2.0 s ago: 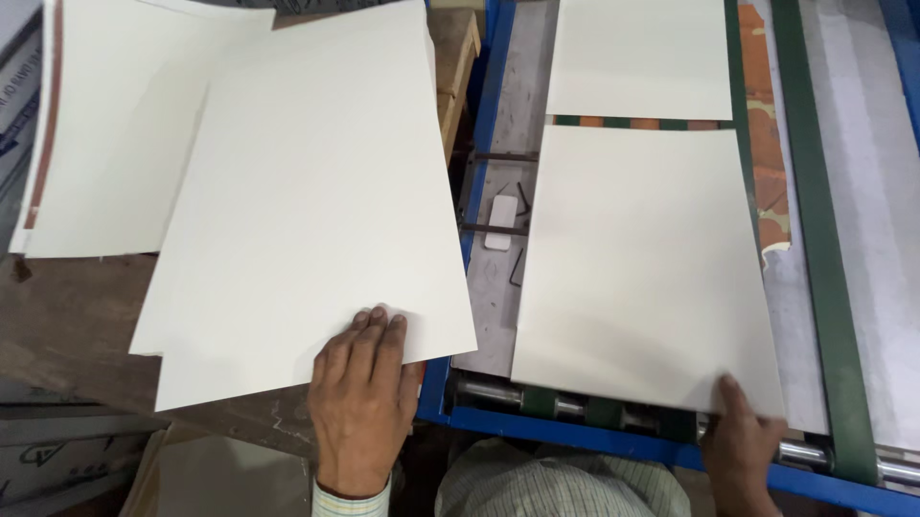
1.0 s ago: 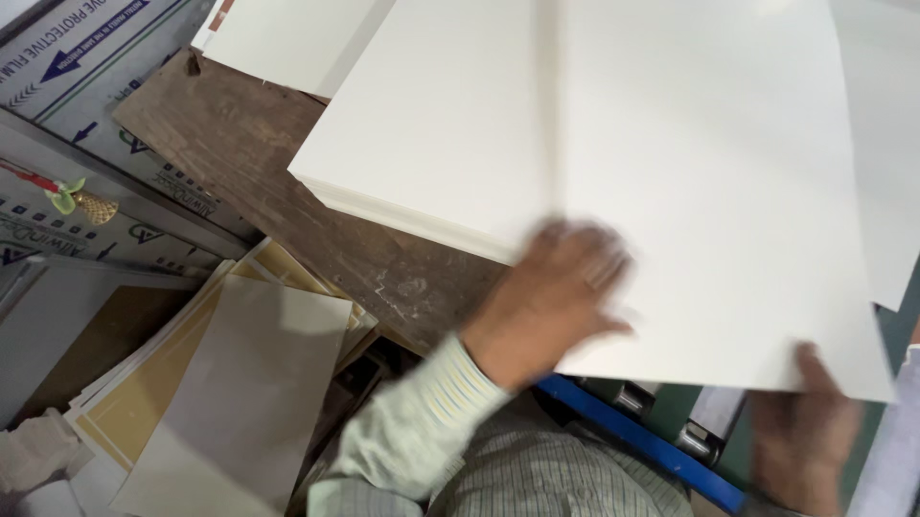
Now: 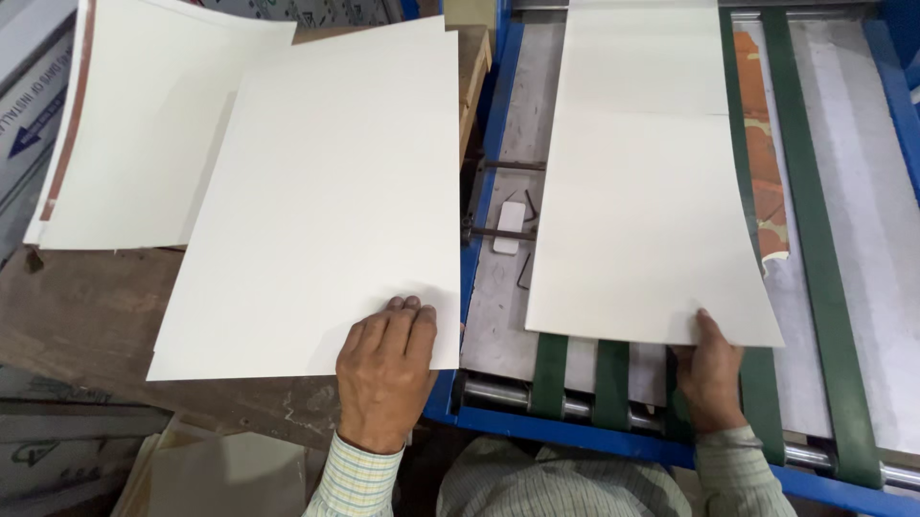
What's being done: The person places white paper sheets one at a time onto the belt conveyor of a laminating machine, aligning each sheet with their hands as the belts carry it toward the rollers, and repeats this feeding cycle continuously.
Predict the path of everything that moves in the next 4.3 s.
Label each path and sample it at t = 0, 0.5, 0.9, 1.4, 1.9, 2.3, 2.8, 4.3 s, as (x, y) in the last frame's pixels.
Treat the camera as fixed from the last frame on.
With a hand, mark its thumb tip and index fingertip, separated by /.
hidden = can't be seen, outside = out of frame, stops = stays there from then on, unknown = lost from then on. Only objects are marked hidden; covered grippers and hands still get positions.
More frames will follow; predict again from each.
white paper sheet: (644, 223) (801, 119) (801, 119) (801, 119) (801, 119) hidden hidden hidden
white paper sheet: (328, 201) (355, 216) (552, 224) (652, 304) (649, 209) (645, 162) (645, 162) hidden
white paper sheet: hidden hidden (330, 186) (340, 193) (336, 194) (352, 197) (608, 212) (660, 136)
white paper sheet: hidden hidden hidden hidden hidden hidden (330, 185) (472, 211)
left hand: (425, 329)/(428, 309) (452, 358)/(452, 302) (451, 352)/(414, 284) (396, 353)/(405, 315) (410, 352)/(409, 311) (415, 343)/(423, 295) (436, 333)/(406, 277) (581, 412)/(552, 347)
right hand: (699, 303)/(697, 289) (580, 371)/(549, 341) (697, 313)/(698, 292) (760, 438)/(769, 422) (713, 299)/(707, 290) (633, 341)/(607, 324) (727, 313)/(728, 302) (621, 334)/(606, 313)

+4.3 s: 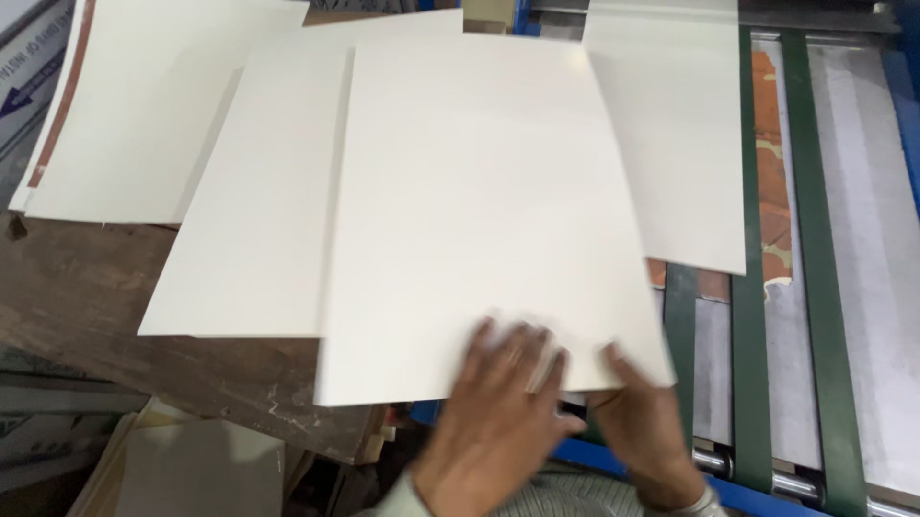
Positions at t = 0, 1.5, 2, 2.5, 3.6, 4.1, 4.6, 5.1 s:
white paper sheet: (482, 215) (685, 100) (685, 100) (685, 100) hidden hidden hidden hidden
white paper sheet: (259, 194) (342, 184) (605, 217) (648, 310) (652, 82) (652, 82) (652, 82) hidden
white paper sheet: hidden hidden (331, 174) (343, 178) (484, 212) (659, 283) (649, 244) (640, 91)
white paper sheet: hidden hidden hidden hidden (263, 187) (263, 187) (332, 183) (342, 186)
left hand: (575, 428)/(550, 359) (398, 332)/(412, 280) (462, 347)/(428, 282) (404, 333)/(415, 303) (590, 429)/(562, 351) (426, 342)/(419, 298) (425, 346)/(422, 306) (411, 337)/(415, 288)
right hand: (619, 350)/(605, 327) (622, 363)/(594, 345) (709, 342)/(718, 333) (728, 450)/(745, 436) (616, 355)/(607, 328) (748, 415)/(764, 398) (716, 359)/(731, 343) (625, 359)/(599, 345)

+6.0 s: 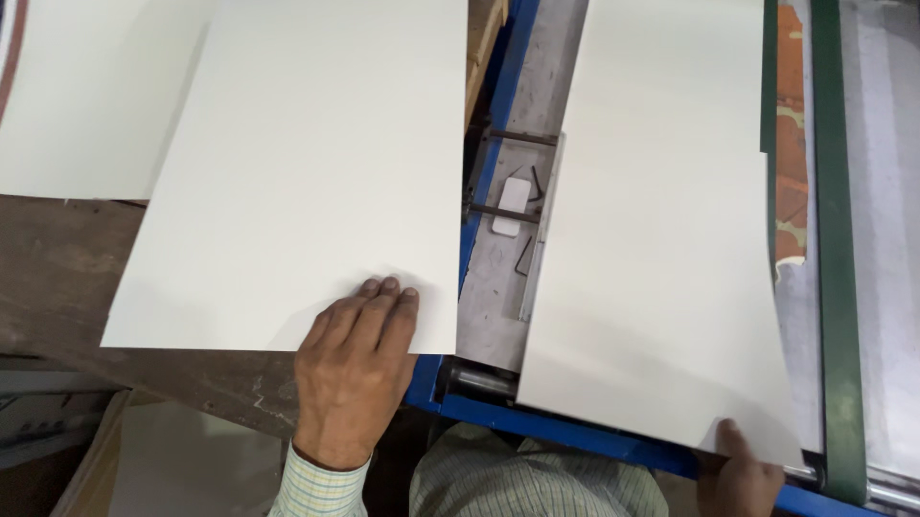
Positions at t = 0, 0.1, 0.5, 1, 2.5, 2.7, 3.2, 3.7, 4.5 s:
white paper sheet: (658, 287) (654, 287) (658, 218) (666, 159) hidden hidden hidden hidden hidden
white paper sheet: (309, 165) (313, 162) (305, 161) (411, 188) (670, 167) (670, 167) (670, 167) (670, 167) hidden
white paper sheet: hidden hidden hidden (174, 219) (312, 162) (307, 163) (567, 198) (653, 277) (688, 18)
white paper sheet: hidden hidden hidden hidden hidden hidden (297, 152) (313, 165) (320, 160)
left hand: (408, 331)/(406, 294) (409, 334)/(409, 295) (411, 341)/(408, 292) (530, 357)/(525, 302) (385, 356)/(393, 294) (345, 304)/(358, 258) (480, 362)/(440, 290) (382, 339)/(393, 294) (324, 313)/(337, 266)
right hand: (729, 421)/(751, 402) (720, 428)/(743, 409) (708, 322)/(702, 309) (611, 370)/(575, 338) (681, 325)/(658, 318) (640, 339)/(613, 324) (690, 323)/(687, 307) (739, 420)/(751, 403) (656, 339)/(635, 322)

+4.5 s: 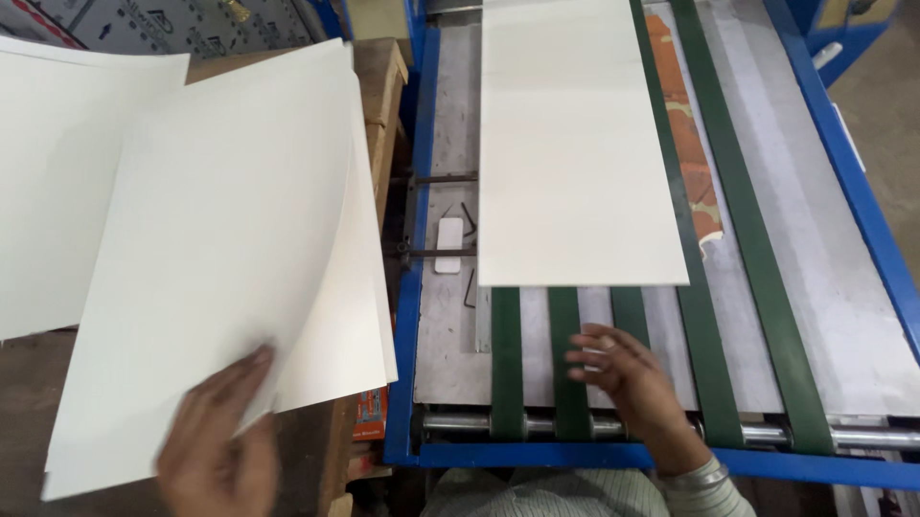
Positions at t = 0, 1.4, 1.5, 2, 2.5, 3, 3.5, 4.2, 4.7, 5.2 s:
white paper sheet: (223, 258) (571, 225) (567, 212) (458, 109) (458, 109) (458, 109) hidden hidden hidden hidden
white paper sheet: hidden (228, 261) (226, 255) (330, 253) (581, 207) (588, 259) (572, 189) stops
white paper sheet: hidden hidden hidden (86, 347) (86, 347) (225, 275) (218, 270) (505, 217) (583, 278) (571, 202)
white paper sheet: hidden hidden hidden hidden hidden hidden hidden (219, 260) (223, 280) (221, 275)
left hand: (263, 398)/(266, 350) (352, 408)/(342, 359) (355, 412)/(343, 358) (476, 395)/(446, 342) (370, 388)/(334, 337) (338, 399)/(343, 374) (307, 423)/(305, 370) (404, 410)/(356, 354) (331, 408)/(338, 371) (347, 425)/(339, 371)
right hand: (604, 341)/(586, 329) (674, 306)/(684, 299) (660, 294)/(655, 283) (559, 370)/(529, 341) (676, 305)/(675, 287) (689, 368)/(699, 356) (633, 299)/(615, 298) (636, 308)/(640, 286) (692, 389)/(710, 371) (635, 295)/(619, 291)

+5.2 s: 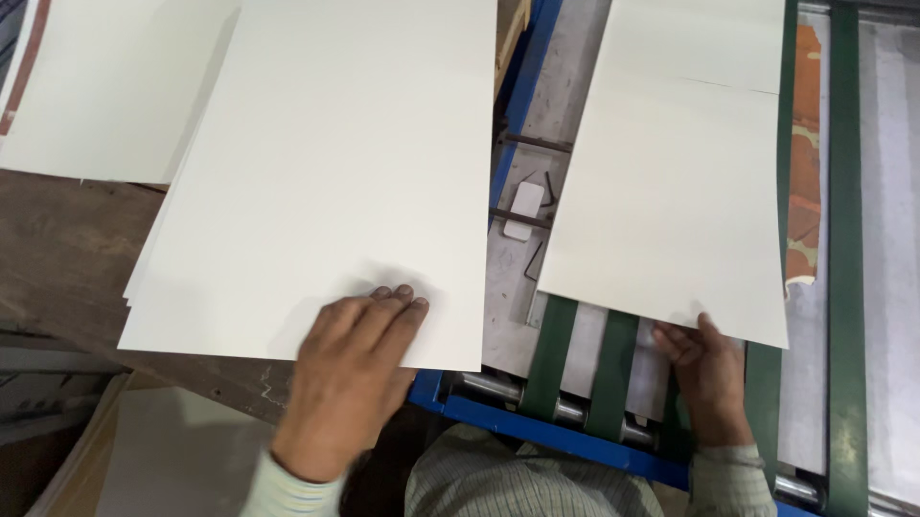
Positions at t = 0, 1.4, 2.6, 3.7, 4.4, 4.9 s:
white paper sheet: (676, 201) (692, 74) hidden hidden hidden hidden
white paper sheet: (331, 172) (663, 269) (727, 108) (727, 108) hidden hidden
white paper sheet: hidden (339, 168) (608, 202) (710, 56) stops
white paper sheet: hidden hidden (337, 158) (329, 164) (645, 196) (665, 284)
left hand: (409, 357)/(417, 303) (405, 343)/(420, 304) (464, 359)/(431, 294) (356, 326)/(363, 278) (450, 339)/(432, 277) (400, 339)/(422, 297)
right hand: (703, 314)/(685, 306) (738, 411)/(750, 397) (712, 328)/(711, 312) (681, 333)/(661, 324) (737, 329)/(740, 313) (741, 432)/(758, 420)

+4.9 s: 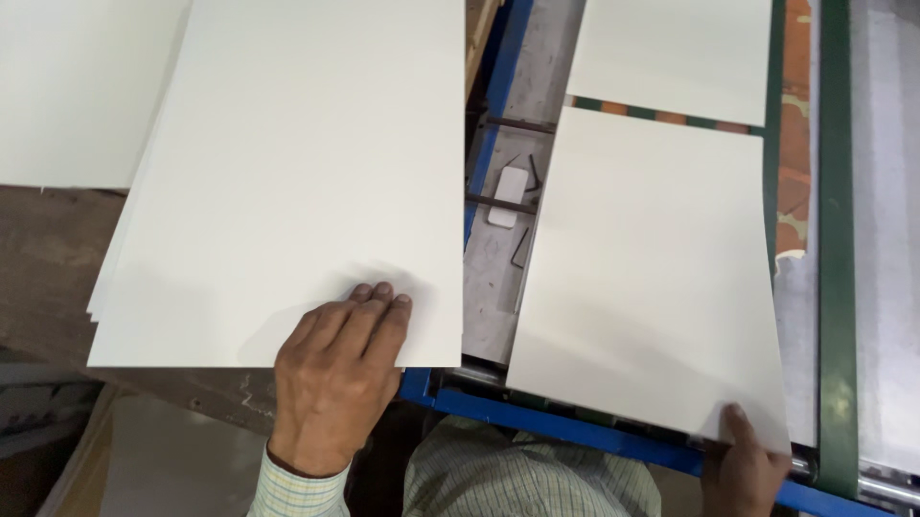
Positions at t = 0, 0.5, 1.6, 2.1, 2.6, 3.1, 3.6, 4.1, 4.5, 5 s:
white paper sheet: (654, 266) (662, 181) (676, 28) (676, 28) hidden hidden hidden hidden hidden hidden
white paper sheet: (302, 172) (294, 169) (663, 241) (663, 205) (695, 62) (695, 62) (695, 62) (695, 62) hidden hidden
white paper sheet: hidden hidden (304, 164) (303, 163) (309, 168) (568, 186) (649, 256) (661, 181) (687, 134) (687, 134)
white paper sheet: hidden hidden hidden hidden hidden (299, 154) (303, 176) (295, 172) (447, 187) (668, 212)
left hand: (380, 340)/(400, 297) (397, 353)/(404, 298) (394, 325)/(401, 283) (386, 340)/(404, 306) (355, 336)/(368, 282) (457, 365)/(424, 297) (385, 340)/(392, 306) (367, 354)/(372, 298) (555, 396)/(549, 334) (410, 325)/(404, 278)
right hand: (733, 409)/(751, 396) (698, 294)/(680, 283) (747, 352)/(749, 346) (733, 318)/(749, 324) (637, 324)/(610, 305) (694, 306)/(693, 283) (730, 401)/(745, 385) (692, 306)/(671, 300) (611, 370)/(586, 314) (753, 338)/(766, 328)

